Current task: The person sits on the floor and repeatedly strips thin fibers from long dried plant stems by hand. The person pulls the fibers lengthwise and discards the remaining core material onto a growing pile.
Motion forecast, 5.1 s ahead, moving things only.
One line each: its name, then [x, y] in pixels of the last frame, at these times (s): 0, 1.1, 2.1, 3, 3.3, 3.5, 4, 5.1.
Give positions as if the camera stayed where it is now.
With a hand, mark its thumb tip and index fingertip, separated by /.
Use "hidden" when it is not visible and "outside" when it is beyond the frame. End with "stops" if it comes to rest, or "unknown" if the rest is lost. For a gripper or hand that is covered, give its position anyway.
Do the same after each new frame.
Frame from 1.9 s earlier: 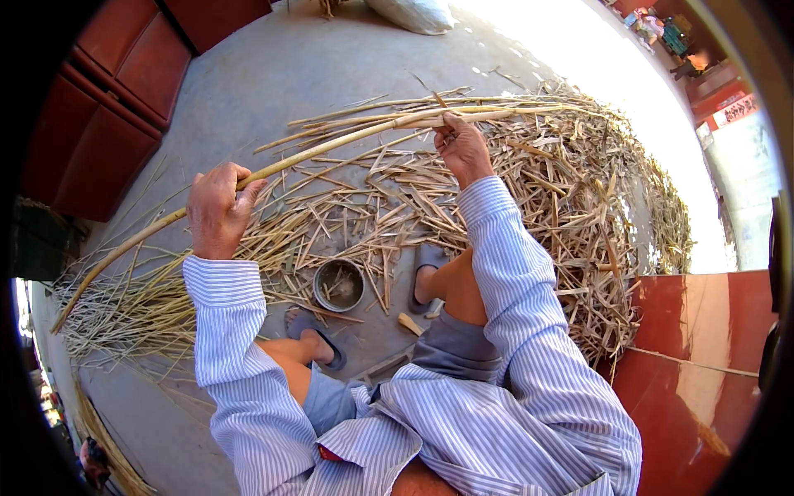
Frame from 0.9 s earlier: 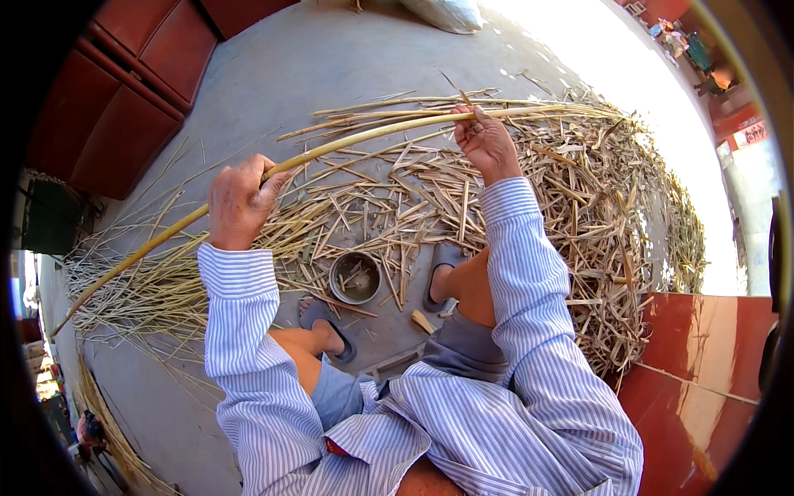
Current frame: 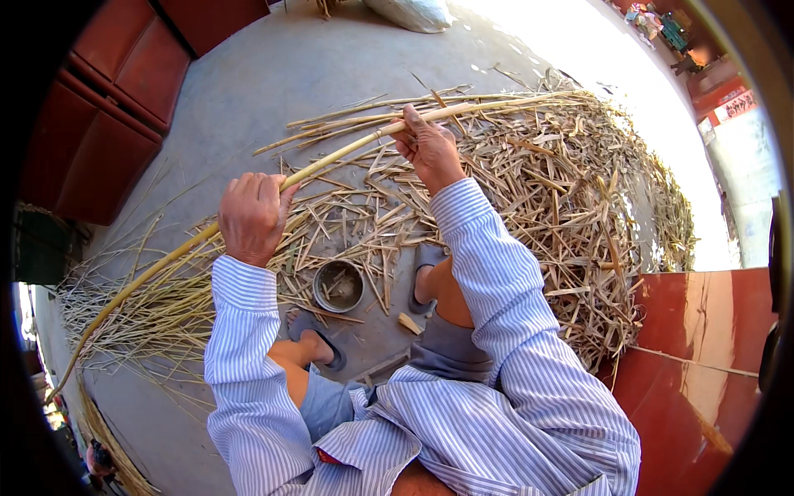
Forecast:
long yellow-green dried plant stem: [320, 164] [305, 185] [361, 212] [428, 264] [405, 266] [392, 276] [422, 293] [430, 305]
left hand: [296, 184]/[280, 182] [262, 225]/[250, 226] [364, 243]/[329, 243] [427, 275]/[396, 271] [298, 335]/[278, 336] [315, 338]/[300, 325] [374, 334]/[360, 336] [396, 337]/[374, 337]
right hand: [412, 108]/[403, 115] [427, 109]/[417, 107] [487, 165]/[479, 161] [511, 227]/[495, 217] [569, 196]/[560, 196] [556, 201]/[544, 195] [544, 201]/[535, 204] [535, 235]/[525, 227]

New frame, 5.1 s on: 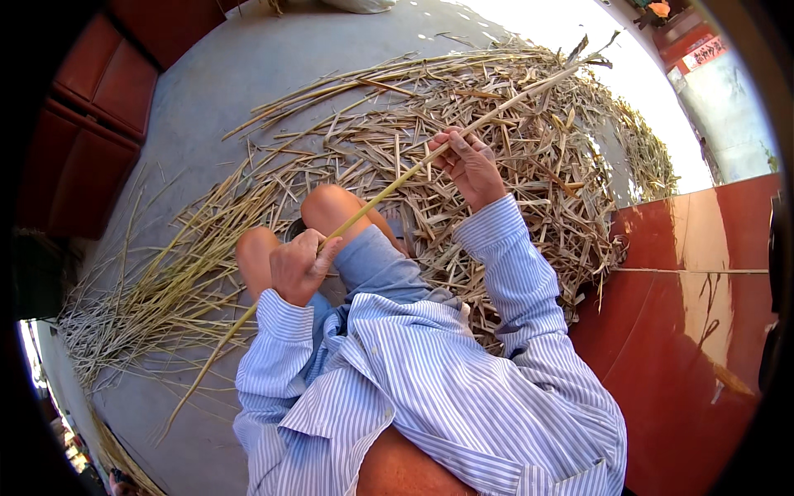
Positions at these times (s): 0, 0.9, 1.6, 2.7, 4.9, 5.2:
left hand: [339, 243]/[321, 250] [333, 259]/[320, 263] [339, 261]/[322, 266] [326, 262]/[310, 266] [338, 242]/[322, 246] [335, 245]/[316, 252]
right hand: [456, 134]/[447, 132] [460, 140]/[452, 145] [448, 152]/[441, 154] [488, 135]/[476, 138] [458, 131]/[452, 137] [456, 136]/[448, 145]

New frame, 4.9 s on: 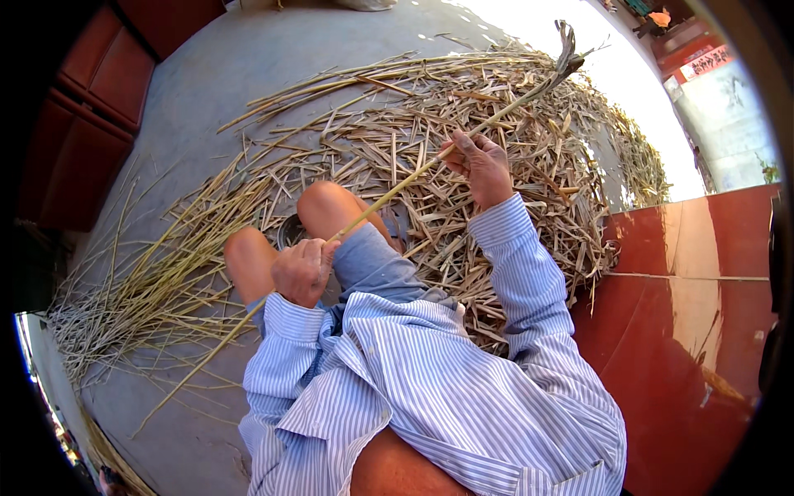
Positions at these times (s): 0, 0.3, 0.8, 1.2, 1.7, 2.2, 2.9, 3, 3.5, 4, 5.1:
long yellow-green dried plant stem: [376, 206] [373, 205] [375, 206] [369, 212] [370, 221] [367, 234] [258, 305] [269, 286] [352, 218] [369, 207] [360, 214]
left hand: [337, 238]/[320, 242] [335, 241]/[315, 248] [305, 248]/[297, 263] [304, 263]/[283, 271] [287, 282]/[270, 289] [258, 306]/[236, 316] [359, 250]/[343, 248] [341, 249]/[328, 250] [338, 234]/[324, 238] [352, 224]/[336, 228] [357, 220]/[340, 225]
right hand: [462, 130]/[455, 137] [460, 136]/[452, 144] [478, 146]/[465, 136] [507, 128]/[498, 132] [532, 111]/[520, 105] [543, 121]/[538, 129] [485, 152]/[473, 150] [505, 135]/[495, 133] [447, 169]/[439, 160] [452, 151]/[447, 159] [500, 142]/[492, 136]

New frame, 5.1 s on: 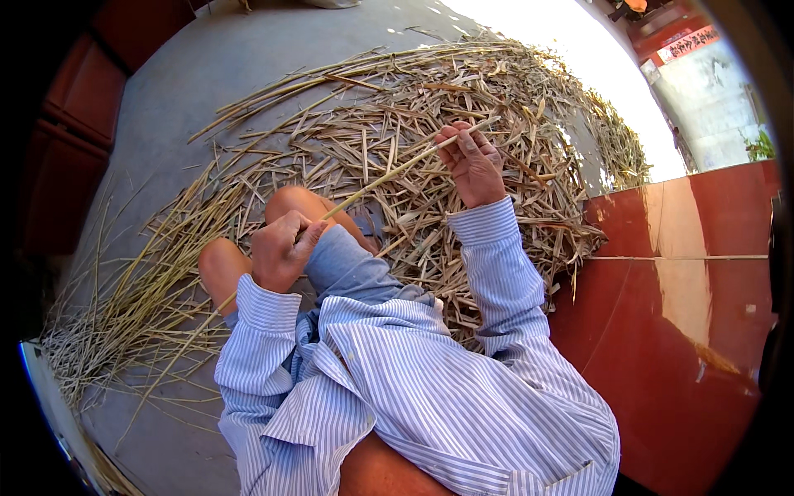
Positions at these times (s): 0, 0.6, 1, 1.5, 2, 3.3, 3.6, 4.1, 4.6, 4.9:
long yellow-green dried plant stem: [325, 218] [322, 228] [309, 222] [309, 242] [301, 255] [177, 232] [161, 260] [129, 262] [197, 178] [197, 178]
left hand: [323, 225]/[307, 231] [326, 232]/[309, 237] [296, 231]/[282, 249] [302, 249]/[288, 261] [285, 262]/[274, 275] [189, 240]/[175, 239] [189, 260]/[177, 257] [219, 336]/[207, 331] [221, 242]/[202, 222] [268, 210]/[255, 183]
right hand: [466, 133]/[458, 126] [464, 134]/[457, 139] [472, 149]/[465, 141] [460, 148]/[451, 147] [491, 160]/[478, 143] [371, 161]/[366, 166] [219, 178]/[227, 181] [175, 190]/[184, 192] [314, 159]/[316, 147] [305, 153]/[307, 142]

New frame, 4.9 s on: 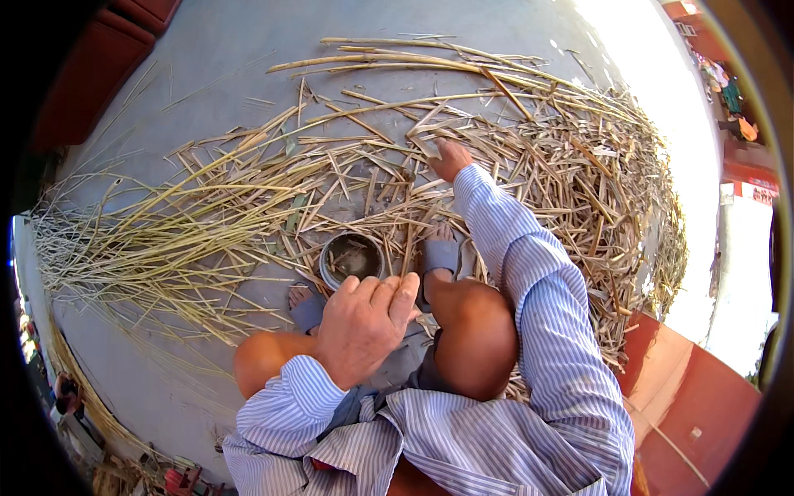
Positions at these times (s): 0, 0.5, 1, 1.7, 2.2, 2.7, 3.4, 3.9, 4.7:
long tan dried plant stem: [434, 139] [418, 123] [554, 190] [496, 321] [479, 298] [534, 280] [544, 312] [564, 343] [438, 349]
left hand: [407, 317]/[406, 278] [362, 319]/[353, 279] [422, 251]/[420, 215] [398, 403]/[369, 392] [385, 338]/[363, 319] [367, 379]/[341, 364] [312, 399]/[282, 396] [350, 430]/[313, 435] [373, 407]/[351, 404]
right hand: [430, 161]/[436, 145] [412, 123]/[413, 120] [466, 206]/[475, 195] [547, 257]/[535, 247] [538, 268]/[531, 244] [579, 223]/[566, 208] [586, 262]/[571, 244] [593, 257]/[581, 250] [535, 262]/[515, 268]

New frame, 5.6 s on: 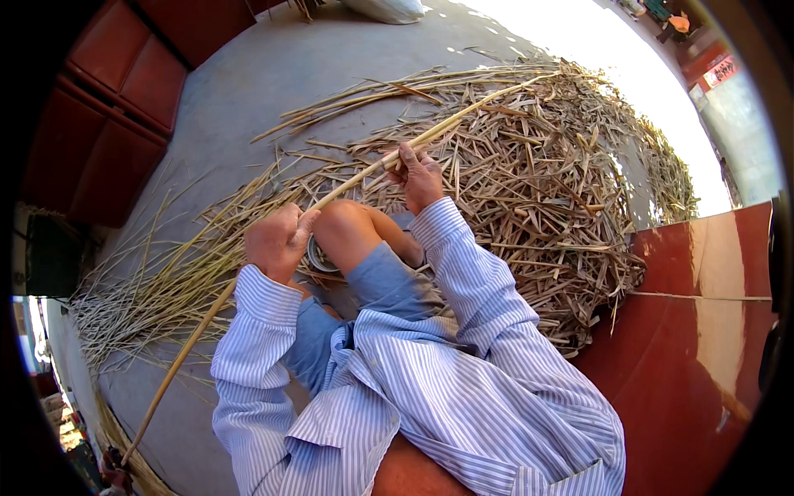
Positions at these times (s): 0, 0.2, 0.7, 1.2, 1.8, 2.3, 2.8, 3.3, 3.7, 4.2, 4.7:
long tan dried plant stem: [329, 198] [320, 183] [335, 221] [316, 226] [312, 220] [324, 203] [321, 201] [337, 204] [341, 200] [332, 206] [357, 210]
left hand: [315, 214]/[294, 228] [313, 200]/[289, 211] [248, 297]/[234, 305] [224, 309]/[206, 305] [237, 285]/[227, 289] [241, 288]/[226, 294] [305, 223]/[291, 221] [279, 255]/[264, 261] [270, 265]/[251, 274] [277, 270]/[260, 272] [314, 251]/[297, 257]
right hand: [405, 146]/[395, 152] [471, 153]/[461, 155] [474, 118]/[463, 117] [436, 129]/[428, 139] [478, 111]/[468, 112] [441, 124]/[432, 126] [378, 151]/[372, 156] [470, 122]/[457, 117] [484, 104]/[474, 101] [436, 130]/[432, 140] [510, 104]/[504, 110]

